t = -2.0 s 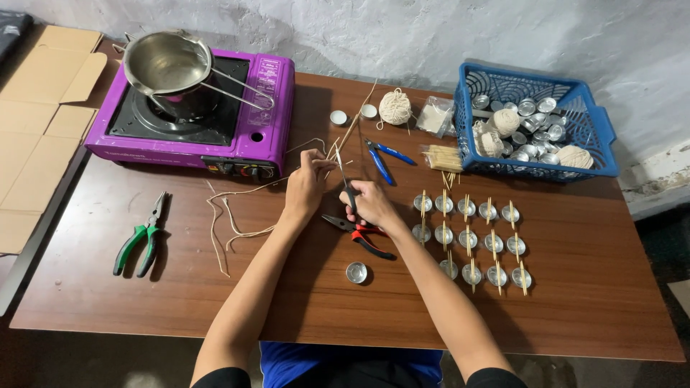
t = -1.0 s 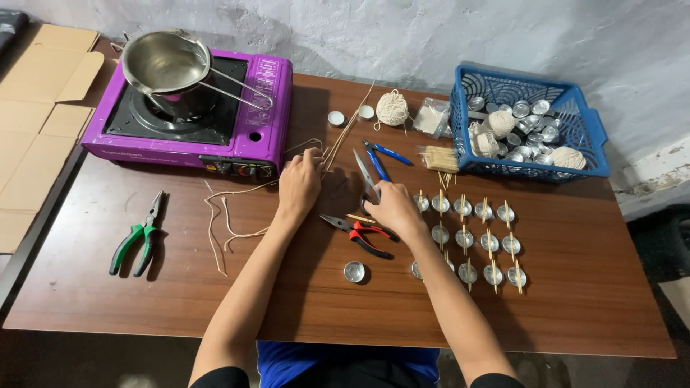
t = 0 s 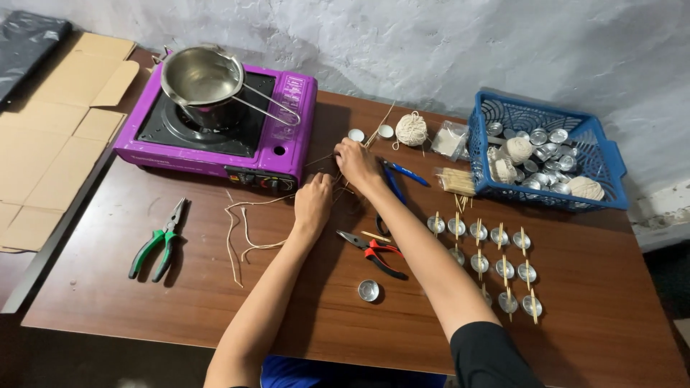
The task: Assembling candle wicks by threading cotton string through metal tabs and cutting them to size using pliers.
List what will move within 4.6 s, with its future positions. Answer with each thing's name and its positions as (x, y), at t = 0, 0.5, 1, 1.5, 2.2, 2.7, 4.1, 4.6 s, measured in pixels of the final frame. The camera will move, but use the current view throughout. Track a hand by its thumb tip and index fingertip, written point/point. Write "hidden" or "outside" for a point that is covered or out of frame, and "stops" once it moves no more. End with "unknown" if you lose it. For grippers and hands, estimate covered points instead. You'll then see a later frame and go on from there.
wooden stick wick holder: (375, 236) (375, 236) (375, 236) (369, 233) (368, 224) (359, 226) (372, 183) (360, 185)
short cotton wick piece: hidden (339, 167) (369, 179) (352, 179) (361, 188) (354, 184) stops
left hand: (331, 185)/(327, 184) (344, 174)/(336, 165) (365, 184)/(362, 181) (356, 181)/(340, 168) (369, 191)/(356, 181) (362, 188)/(350, 177) (357, 183)/(346, 174) (361, 193)/(354, 179)
right hand: (336, 156)/(336, 154) (342, 168)/(342, 166) (371, 191)/(372, 182) (376, 236)/(379, 226) (371, 228)/(373, 222) (384, 224)/(377, 224) (380, 191)/(376, 182) (367, 189)/(361, 180)

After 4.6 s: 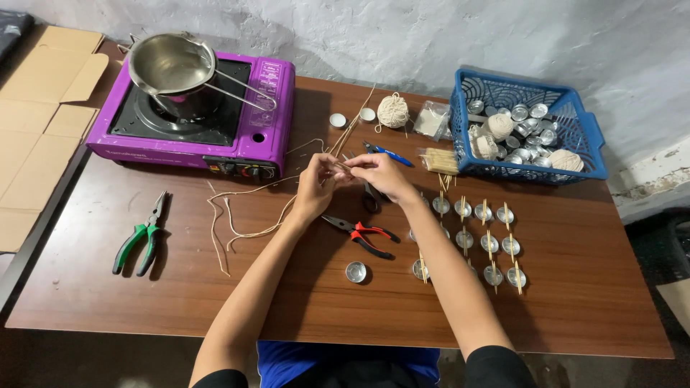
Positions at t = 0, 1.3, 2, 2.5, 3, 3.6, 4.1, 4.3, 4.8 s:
wooden stick wick holder: (343, 167) hidden (354, 177) (359, 181) (362, 179) (362, 191) stops
left hand: (344, 175)/(336, 161) (350, 167)/(332, 163) (357, 175)/(333, 168) (359, 177)/(354, 171) (368, 181)/(364, 174) (364, 193)/(363, 183) (367, 189)/(363, 182) (367, 186)/(363, 179) (372, 194)/(367, 183)
right hand: (350, 170)/(344, 162) (369, 180)/(366, 173) (368, 179)/(363, 173) (367, 184)/(364, 178) (371, 186)/(368, 177) (366, 199)/(363, 190) (368, 197)/(364, 188) stops

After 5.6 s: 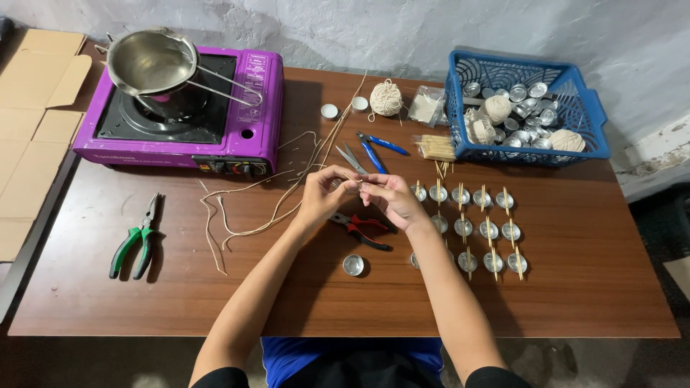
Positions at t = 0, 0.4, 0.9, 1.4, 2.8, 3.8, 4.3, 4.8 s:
red and black pliers: (354, 224) (354, 224) (354, 224) (375, 203) (352, 195) stops
wooden stick wick holder: (358, 182) (352, 180) (333, 160) (327, 159) (320, 165) (326, 161) stops
left hand: (362, 183)/(360, 177) (358, 179)/(352, 177) (331, 159)/(327, 160) (326, 158)/(320, 158) (327, 159)/(322, 164) (335, 158)/(331, 154) (335, 160)/(330, 158) (331, 156)/(326, 153)
right hand: (362, 187)/(358, 179) (358, 182)/(354, 174) (358, 243)/(370, 223) (385, 207)/(384, 229) (358, 204)/(349, 216) (360, 200)/(353, 213) (360, 202)/(350, 215) (355, 198)/(350, 209)

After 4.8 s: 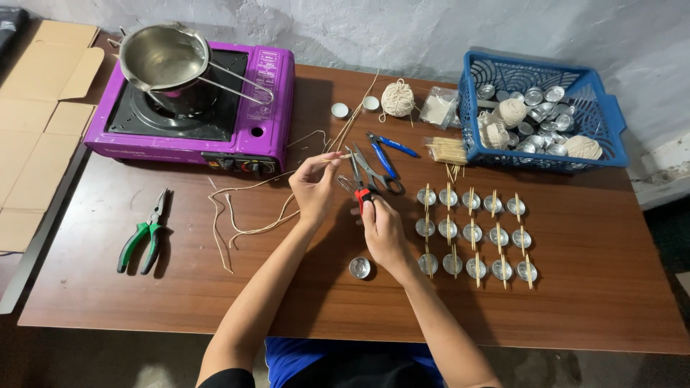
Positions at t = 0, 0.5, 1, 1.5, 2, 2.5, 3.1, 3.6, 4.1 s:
right hand: (365, 201)/(360, 211) (366, 199)/(357, 197) (365, 199)/(362, 204) (365, 198)/(364, 207) (367, 200)/(365, 203) (367, 198)/(360, 203) (364, 198)/(363, 220) (366, 200)/(353, 212) (369, 200)/(363, 215)

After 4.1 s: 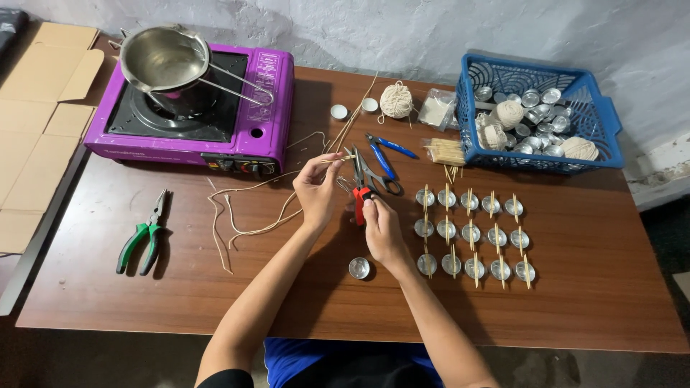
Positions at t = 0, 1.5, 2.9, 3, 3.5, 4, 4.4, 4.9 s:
red and black pliers: (362, 194) (361, 195) (370, 221) stops
wooden stick wick holder: (340, 160) (339, 163) (354, 169) (357, 174) (369, 190) (377, 209) (366, 248) (361, 269)
left hand: (343, 159)/(338, 154) (345, 160)/(341, 157) (353, 164)/(349, 156) (358, 170)/(354, 162) (375, 191)/(372, 182) (364, 215)/(367, 208) (361, 269)/(359, 261) (361, 290)/(358, 284)
right hand: (369, 201)/(363, 216) (366, 201)/(355, 211) (366, 238)/(381, 237) (365, 241)/(382, 236) (373, 198)/(374, 193) (386, 210)/(386, 204) (370, 242)/(369, 234) (365, 261)/(363, 251)

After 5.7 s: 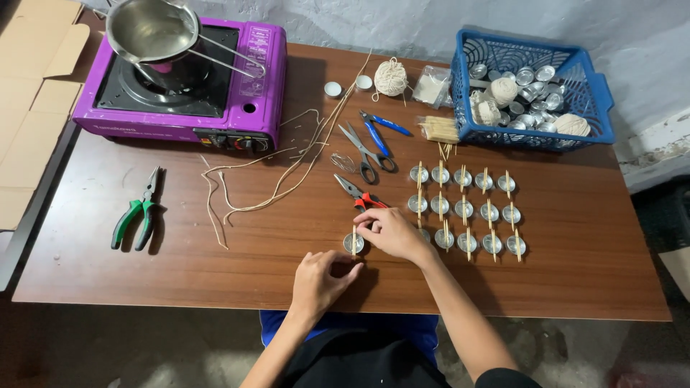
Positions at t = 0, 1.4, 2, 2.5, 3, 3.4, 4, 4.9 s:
wooden stick wick holder: (355, 241) (421, 217) (538, 189) (528, 187) stops
aluminium tealight cup: (354, 244) (423, 217) (540, 189) (528, 188) (524, 185) stops
aluminium tealight cup: hidden hidden hidden hidden hidden hidden (538, 81) (556, 68)
left hand: (359, 266)/(352, 260) (351, 240)/(348, 228) (368, 201)/(361, 200) (369, 203)/(369, 191) (370, 198)/(371, 187) (359, 198)/(361, 193) (355, 195)/(355, 184) (330, 176)/(323, 168)
right hand: (362, 233)/(357, 226) (433, 230)/(430, 210) (550, 200)/(551, 185) (540, 198)/(538, 182) (571, 125)/(570, 123) (506, 100)/(508, 100) (550, 71)/(547, 77) (563, 63)/(564, 68)

